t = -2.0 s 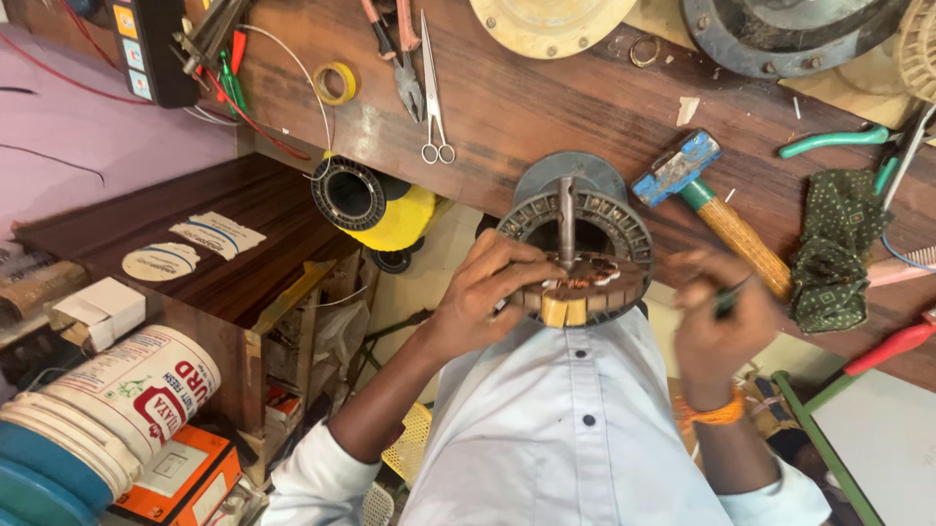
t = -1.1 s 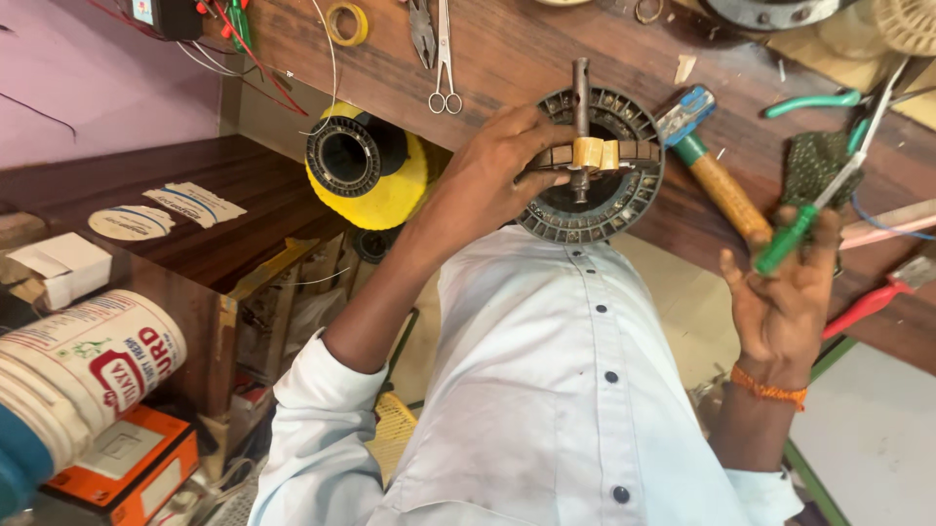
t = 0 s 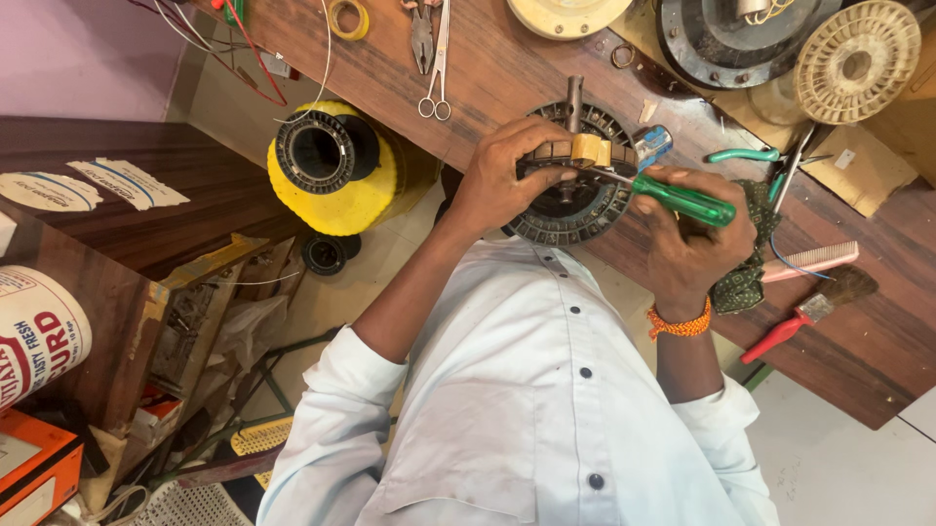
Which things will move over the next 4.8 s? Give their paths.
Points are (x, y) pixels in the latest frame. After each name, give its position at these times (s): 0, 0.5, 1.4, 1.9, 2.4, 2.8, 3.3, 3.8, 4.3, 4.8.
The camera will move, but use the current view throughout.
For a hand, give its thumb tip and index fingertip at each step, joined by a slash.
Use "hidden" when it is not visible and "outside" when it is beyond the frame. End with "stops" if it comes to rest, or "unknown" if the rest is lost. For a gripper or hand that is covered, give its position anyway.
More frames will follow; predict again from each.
fan motor stator with metal shaft: (579, 152) (575, 156) (586, 165) (577, 193) (526, 200) (498, 189) (526, 166) (568, 150) (580, 146) (579, 150)
green-handled screwdriver: (652, 188) (629, 184) (646, 198) (735, 215) (718, 223) (724, 171) stops
left hand: (567, 175)/(568, 143) (562, 180)/(567, 146) (572, 187)/(575, 153) (562, 199)/(576, 172) (508, 209)/(518, 182) (488, 205)/(487, 178) (528, 184)/(512, 160) (570, 169)/(549, 144) (582, 163)/(560, 139) (563, 108)/(554, 47)
right hand: (633, 189)/(676, 175) (616, 188)/(640, 172) (633, 200)/(640, 184) (706, 215)/(719, 202) (706, 214)/(704, 219) (651, 217)/(638, 207) (564, 212)/(561, 199) (648, 189)/(635, 190) (652, 81)/(632, 85) (581, 56)/(572, 40)

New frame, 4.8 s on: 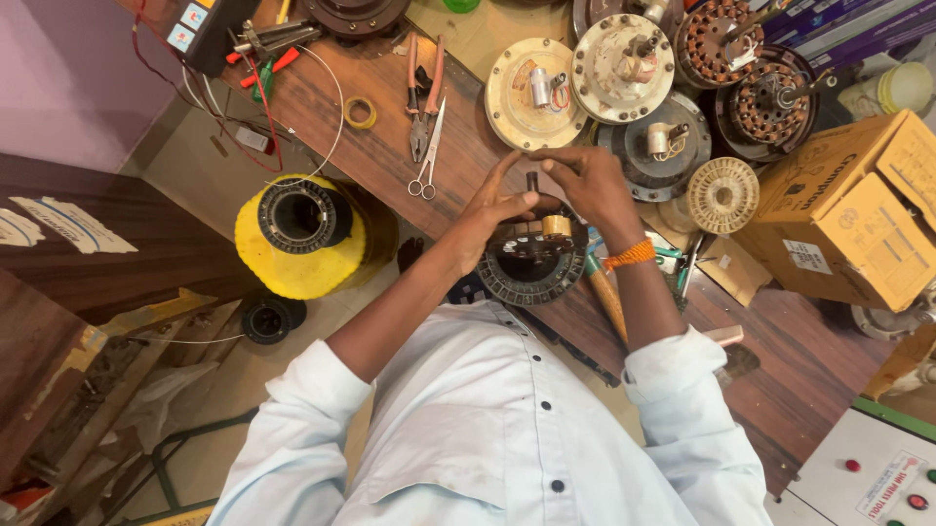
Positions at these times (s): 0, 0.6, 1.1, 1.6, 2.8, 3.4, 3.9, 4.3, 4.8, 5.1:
fan motor stator with metal shaft: (538, 234) (538, 237) (532, 233) (519, 231) (530, 222) (536, 221) (536, 234) stops
left hand: (530, 199)/(521, 157) (529, 210)/(535, 204) (524, 200)/(530, 187) (507, 213)/(515, 175) (538, 238)/(526, 216) (546, 235)/(541, 193) (532, 224)/(540, 202) (545, 250)/(535, 221) (543, 246)/(529, 223) (498, 196)/(508, 165)
right hand: (543, 165)/(536, 154) (564, 288)/(560, 274) (554, 304)/(552, 292) (563, 311)/(559, 302) (581, 260)/(575, 253) (551, 178)/(551, 173) (556, 237)/(562, 231) (553, 281)/(554, 277) (565, 209)/(565, 204) (535, 190)/(536, 183)

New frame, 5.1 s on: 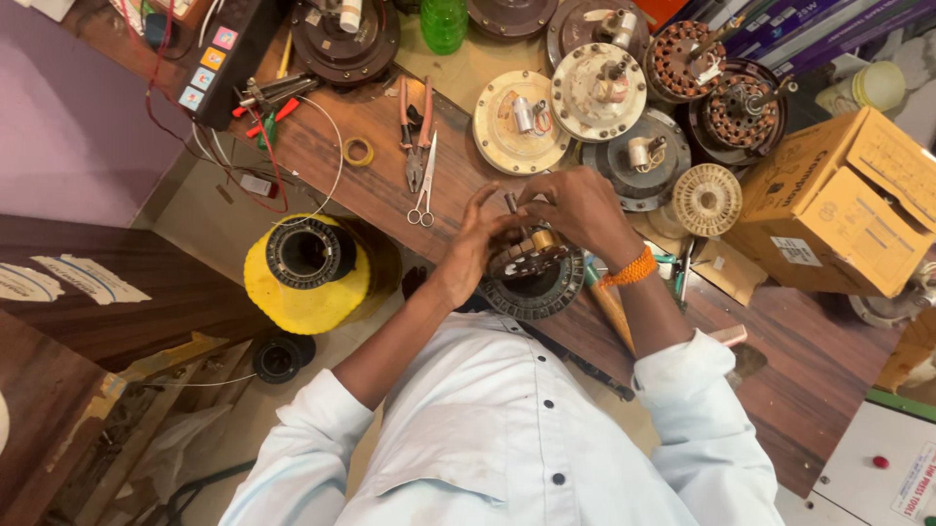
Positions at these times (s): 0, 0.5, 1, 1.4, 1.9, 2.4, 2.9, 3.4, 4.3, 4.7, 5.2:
left hand: (493, 218)/(500, 189) (537, 272)/(537, 235) (535, 260)/(520, 246) (539, 263)/(525, 245) (537, 258)/(520, 204) (546, 281)/(544, 244) (542, 272)/(529, 249) (542, 269)/(527, 243) (535, 273)/(522, 242) (536, 265)/(521, 247) (547, 263)/(527, 238)
right hand: (527, 209)/(527, 202) (553, 293)/(554, 290) (565, 251)/(568, 244) (565, 229)/(571, 223) (527, 206)/(530, 200) (559, 298)/(559, 296) (583, 262)/(584, 255) (537, 223)/(534, 221) (552, 293)/(555, 291) (583, 271)/(585, 267) (536, 215)/(533, 212)

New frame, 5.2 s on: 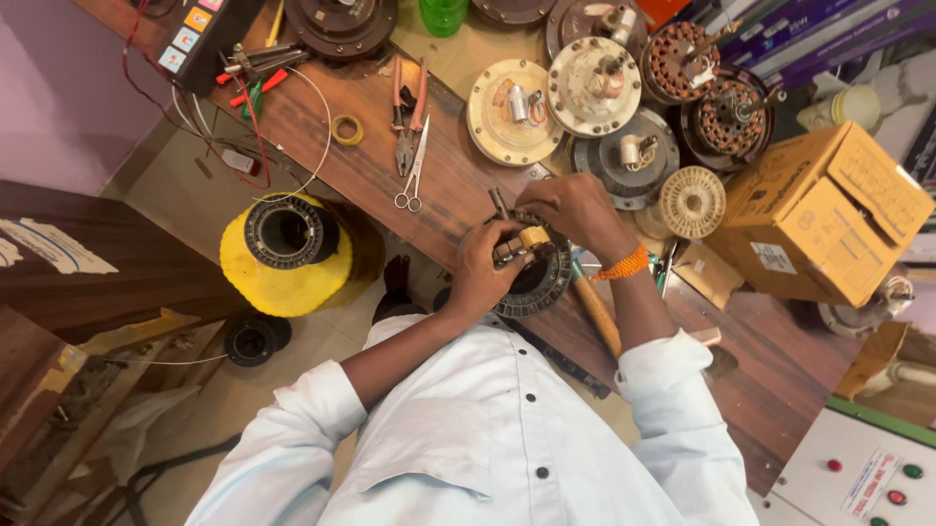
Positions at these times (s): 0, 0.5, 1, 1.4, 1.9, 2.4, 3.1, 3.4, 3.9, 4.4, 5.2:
left hand: (533, 256)/(514, 229) (529, 260)/(521, 232) (538, 265)/(524, 243) (530, 254)/(515, 232) (506, 229)/(496, 202) (532, 270)/(518, 227) (525, 261)/(516, 233) (527, 257)/(501, 216) (527, 258)/(518, 234) (530, 262)/(517, 243) (532, 255)/(513, 209)
right hand: (525, 206)/(522, 203) (555, 262)/(553, 255) (576, 277)/(576, 276) (540, 222)/(539, 215) (523, 205)/(523, 205) (537, 289)/(540, 289) (544, 210)/(548, 203) (518, 203)/(523, 194) (551, 285)/(553, 284) (576, 258)/(579, 253) (548, 236)/(551, 229)

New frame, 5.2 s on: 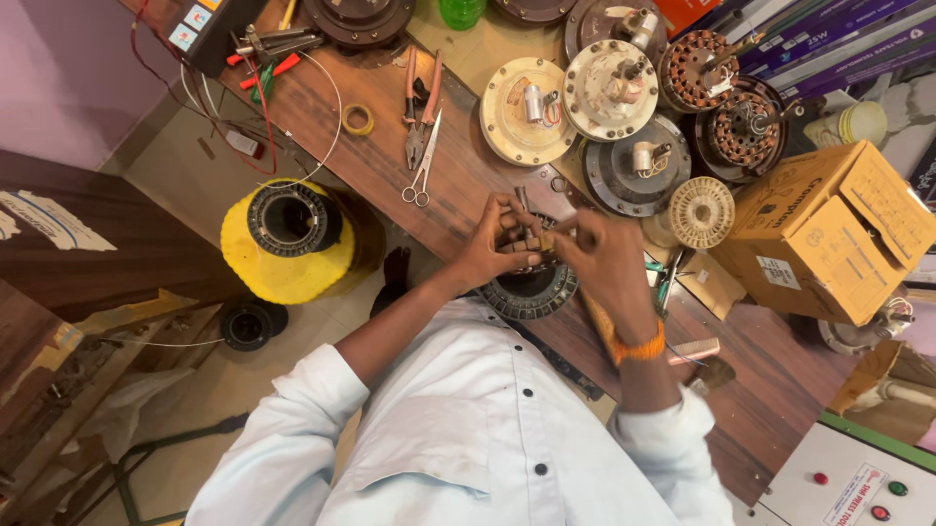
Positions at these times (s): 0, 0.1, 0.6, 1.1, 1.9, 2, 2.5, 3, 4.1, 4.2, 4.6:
left hand: (538, 256)/(522, 210) (538, 258)/(522, 211) (541, 264)/(530, 238) (540, 256)/(528, 214) (540, 273)/(534, 231) (545, 271)/(539, 237) (535, 263)/(524, 241) (531, 256)/(533, 205) (540, 259)/(521, 219) (530, 247)/(502, 182) (533, 264)/(535, 218)
right hand: (555, 239)/(559, 232) (556, 259)/(562, 256) (579, 277)/(580, 274) (543, 209)/(544, 202) (541, 301)/(544, 298) (555, 307)/(556, 303) (556, 216)/(559, 212) (549, 242)/(558, 235) (539, 209)/(538, 203) (533, 203)/(531, 196) (561, 260)/(567, 254)

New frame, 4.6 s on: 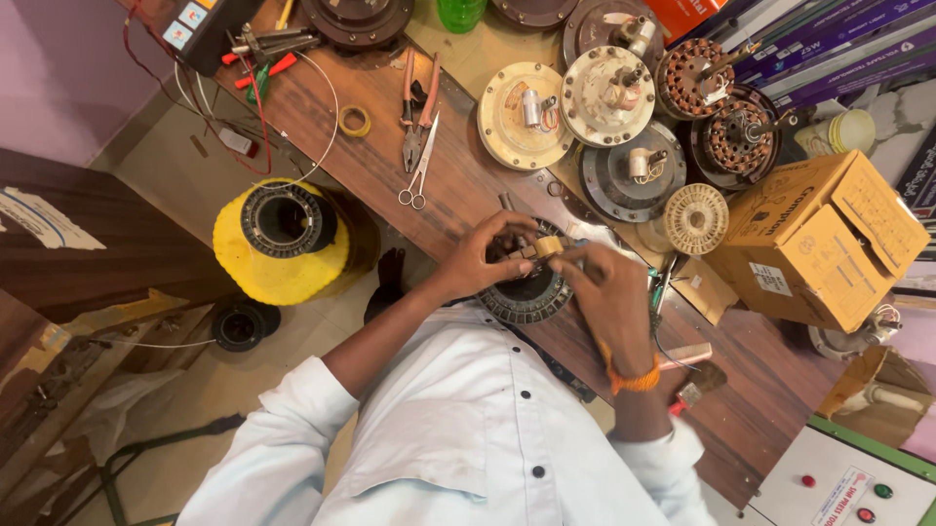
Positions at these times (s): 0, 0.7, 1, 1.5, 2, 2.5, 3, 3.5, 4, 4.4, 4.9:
left hand: (529, 269)/(531, 223) (531, 266)/(520, 238) (526, 273)/(520, 232) (528, 262)/(516, 195) (528, 274)/(529, 247) (537, 288)/(531, 248) (528, 271)/(518, 253) (520, 261)/(513, 210) (522, 272)/(527, 243) (529, 273)/(519, 248) (533, 272)/(519, 224)
right hand: (557, 265)/(563, 259) (575, 256)/(581, 252) (541, 223)/(543, 218) (538, 213)/(542, 208) (542, 290)/(547, 288) (539, 317)/(541, 314) (565, 237)/(568, 233) (536, 230)/(540, 222) (544, 288)/(549, 288) (574, 288)/(577, 286) (540, 222)/(542, 216)

